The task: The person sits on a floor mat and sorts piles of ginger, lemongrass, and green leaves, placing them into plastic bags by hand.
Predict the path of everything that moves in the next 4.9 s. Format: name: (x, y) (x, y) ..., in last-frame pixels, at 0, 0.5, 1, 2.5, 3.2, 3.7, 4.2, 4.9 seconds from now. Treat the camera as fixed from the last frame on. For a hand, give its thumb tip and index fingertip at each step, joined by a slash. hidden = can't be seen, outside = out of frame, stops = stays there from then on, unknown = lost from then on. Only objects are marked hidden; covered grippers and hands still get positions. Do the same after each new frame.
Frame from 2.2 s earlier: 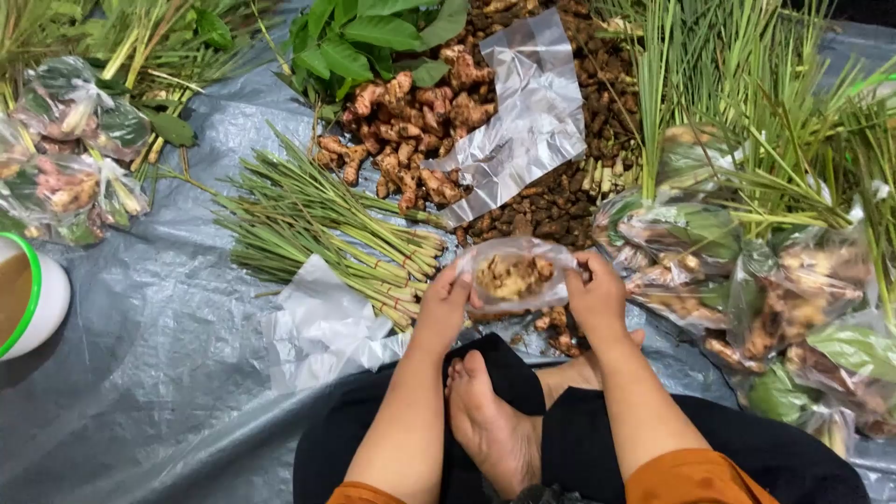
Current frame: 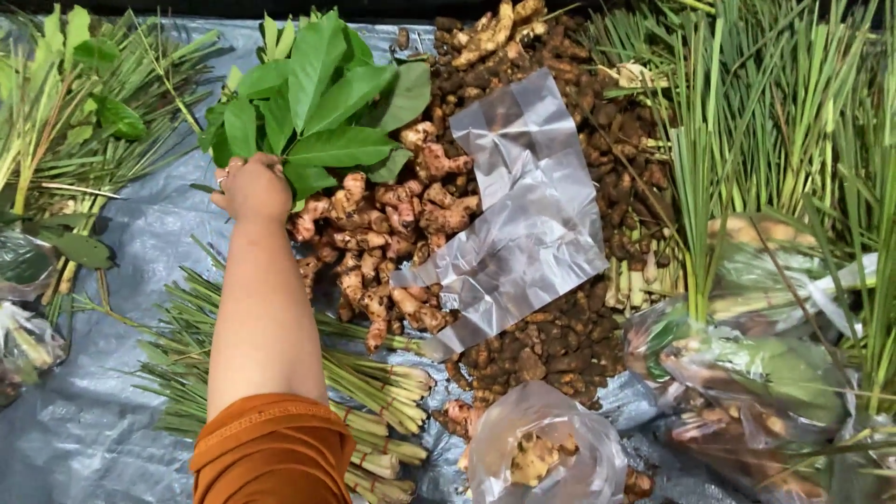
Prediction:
sprig of long pointed green leaves: (316, 106) (99, 77) (189, 457) (249, 363) (287, 106) (169, 383) stops
sprig of broad green leaves: hidden (313, 99) (313, 99) (313, 99) (313, 99) (321, 41) (354, 483) outside
left hand: (282, 170)/(279, 162) (188, 173)/(180, 171) (319, 423)/(317, 423) (310, 400)/(299, 394) (264, 138)/(244, 135) (284, 64)/(279, 65) (312, 485)/(315, 450) outside

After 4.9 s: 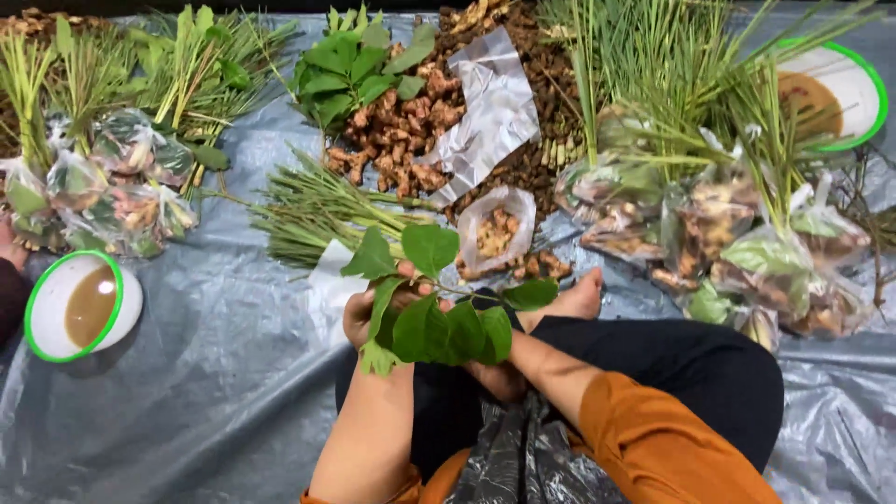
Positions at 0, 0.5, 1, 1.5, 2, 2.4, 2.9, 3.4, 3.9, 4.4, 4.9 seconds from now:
sprig of broad green leaves: (434, 305) (442, 323) (447, 301) (497, 279) (507, 280) (513, 302) (511, 313) (521, 292) (530, 284) (509, 286) (495, 254)
left hand: (368, 294)/(404, 268) (398, 336)/(431, 304) (421, 329)/(441, 302) (487, 297)/(481, 261) (492, 298)/(491, 292) (485, 314)/(487, 310) (498, 307)/(501, 303) (528, 309)/(525, 308) (541, 292)/(537, 292) (490, 277)/(495, 276) (480, 258)/(479, 259)
right hand: (462, 377)/(465, 347) (455, 395)/(438, 382) (563, 337)/(537, 331) (539, 269)/(547, 280) (617, 207)/(601, 196) (538, 271)/(551, 264) (544, 285)/(554, 279) (548, 258)/(552, 261) (566, 245)/(560, 240) (639, 283)/(641, 276) (605, 281)/(607, 261)

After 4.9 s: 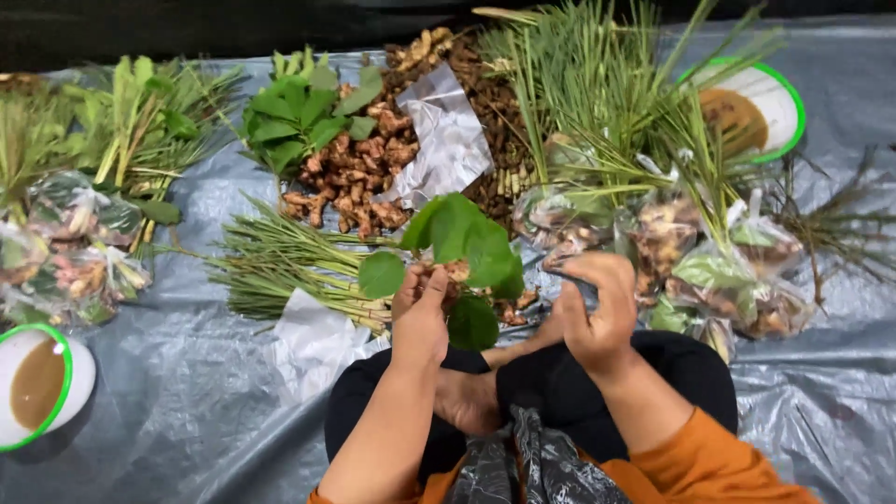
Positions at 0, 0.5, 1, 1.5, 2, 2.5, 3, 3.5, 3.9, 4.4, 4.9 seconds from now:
sprig of broad green leaves: (459, 263) (458, 266) (459, 272) (490, 270) (503, 299) (500, 311) (493, 330) (494, 336) (499, 325) (499, 336) (504, 318)
left hand: (445, 268)/(444, 270) (417, 289)/(419, 288) (466, 303)/(456, 294) (494, 317)/(494, 306) (504, 321)/(505, 287) (502, 316)/(502, 315) (493, 323)/(496, 321) (489, 323)/(494, 317) (490, 323)/(494, 321) (485, 320)/(489, 317) (492, 328)/(495, 322)
right hand: (559, 281)/(560, 262) (573, 269)/(558, 262) (484, 297)/(503, 295) (518, 296)/(521, 295) (515, 309)/(522, 304) (512, 313)/(518, 306) (498, 314)/(504, 309) stops

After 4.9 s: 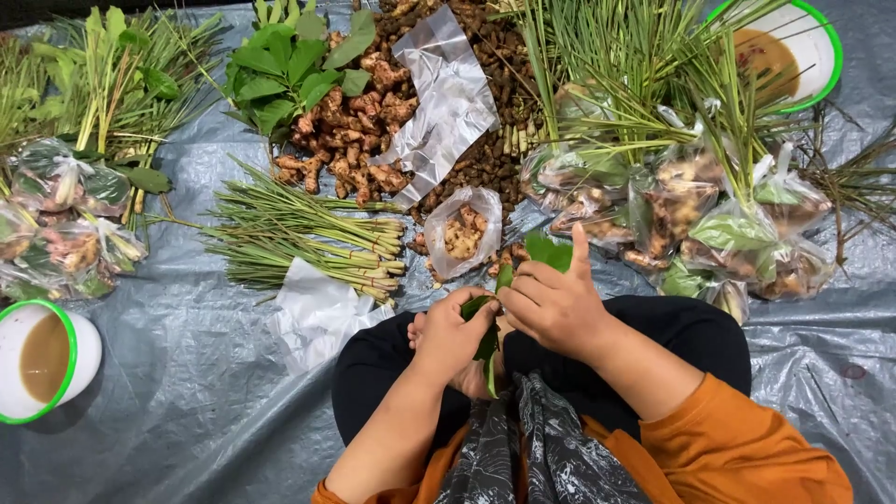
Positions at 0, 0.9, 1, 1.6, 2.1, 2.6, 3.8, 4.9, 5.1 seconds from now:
clear plastic bag with ginger pieces: (463, 231) (463, 231) (463, 231) (463, 231) (440, 235) (457, 234) (468, 248) (466, 234) (456, 239)
sprig of broad green leaves: (504, 297) (522, 278) (523, 245) (510, 307) (501, 281) (471, 242) (460, 242) (455, 225) (448, 230)
small sprig of round dark green leaves: hidden (388, 265) (372, 251) stops
small bundle of lemongrass stalks: hidden hidden hidden hidden hidden hidden (323, 235) (368, 185) (342, 215)
left hand: (492, 306)/(494, 300) (360, 245)/(356, 244) (334, 236)/(331, 236) (509, 305)/(505, 289) (454, 260)/(410, 244) (433, 264)/(436, 259) (346, 235)/(348, 248) (438, 240)/(426, 232) (408, 232)/(397, 223)
right hand: (500, 293)/(505, 292) (556, 239)/(558, 233) (570, 235)/(572, 236) (506, 284)/(507, 262) (501, 276)/(507, 265) (473, 241)/(476, 234) (513, 348)/(508, 337) (481, 257)/(497, 223) (477, 251)/(492, 218)

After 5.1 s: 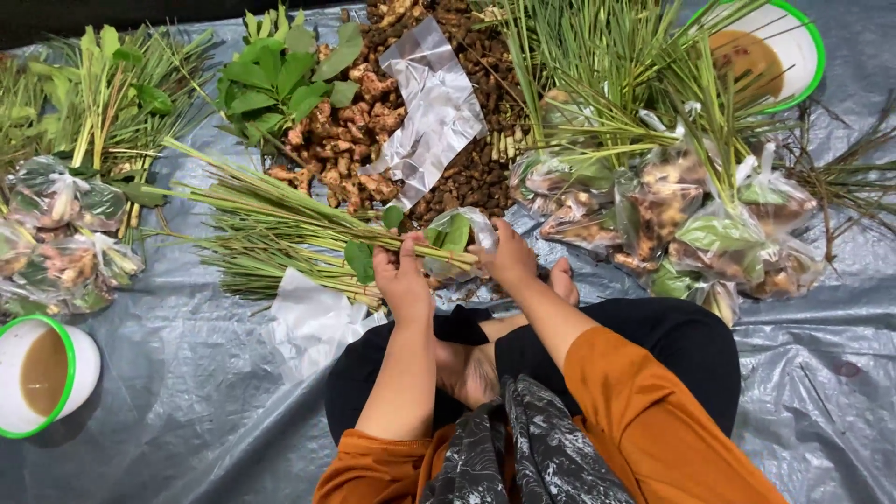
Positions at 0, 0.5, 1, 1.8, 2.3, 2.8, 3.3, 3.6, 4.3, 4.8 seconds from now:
clear plastic bag with ginger pieces: (459, 244) (486, 256) (472, 258) (478, 279) (479, 285) (476, 297) (491, 299) (487, 303) (481, 306) (482, 308)
small bundle of lemongrass stalks: (343, 224) (457, 198) (451, 209) (490, 229) (481, 213) (456, 239) (438, 229) (471, 229) (470, 233) (436, 220)
left hand: (408, 240)/(397, 230) (482, 241)/(463, 230) (459, 264)/(431, 244) (451, 270)/(460, 260) (467, 293)/(478, 290) (450, 281)/(461, 268) (477, 284)/(445, 253) (481, 296)/(464, 264) (475, 297)/(441, 265) (469, 287)/(435, 260)
right hand: (479, 256)/(495, 223) (513, 238)/(512, 243) (492, 252)/(493, 255) (491, 284)/(489, 277) (482, 258)/(489, 272) (489, 295)/(497, 290) (491, 296)/(496, 290) (485, 311)/(482, 300) (494, 298)/(488, 294) (509, 300)/(509, 299)

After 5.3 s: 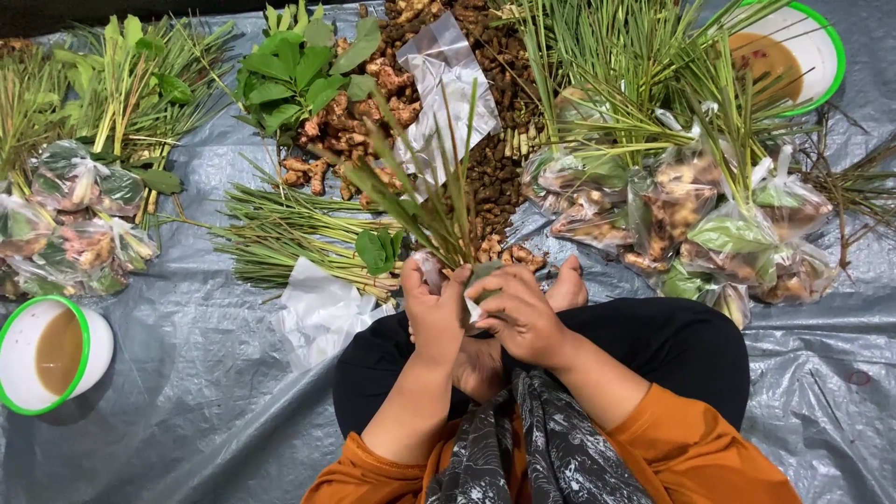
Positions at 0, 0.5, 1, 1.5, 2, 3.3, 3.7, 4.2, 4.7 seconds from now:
clear plastic bag with ginger pieces: (476, 297) (477, 308) (479, 305) (483, 306) (494, 304) (497, 301) (503, 296) stops
small bundle of lemongrass stalks: (437, 210) (490, 197) (443, 210) (482, 208) (468, 210) (489, 212) (482, 212) (456, 224) (463, 214)
left hand: (469, 264)/(437, 254) (459, 285)/(471, 263) (447, 278)/(463, 279) (473, 281)/(486, 280) (479, 282)/(488, 287) (492, 276)/(499, 281) (497, 269)/(501, 274) (496, 286)/(502, 282) (489, 280)/(480, 273)
right hand: (472, 323)/(477, 316) (471, 296)/(471, 290) (487, 280)/(474, 271) (497, 282)/(479, 276) (496, 277)/(503, 265) (495, 300)/(494, 281) (511, 272)/(511, 267) (507, 276)/(508, 275) (501, 282)/(506, 277)

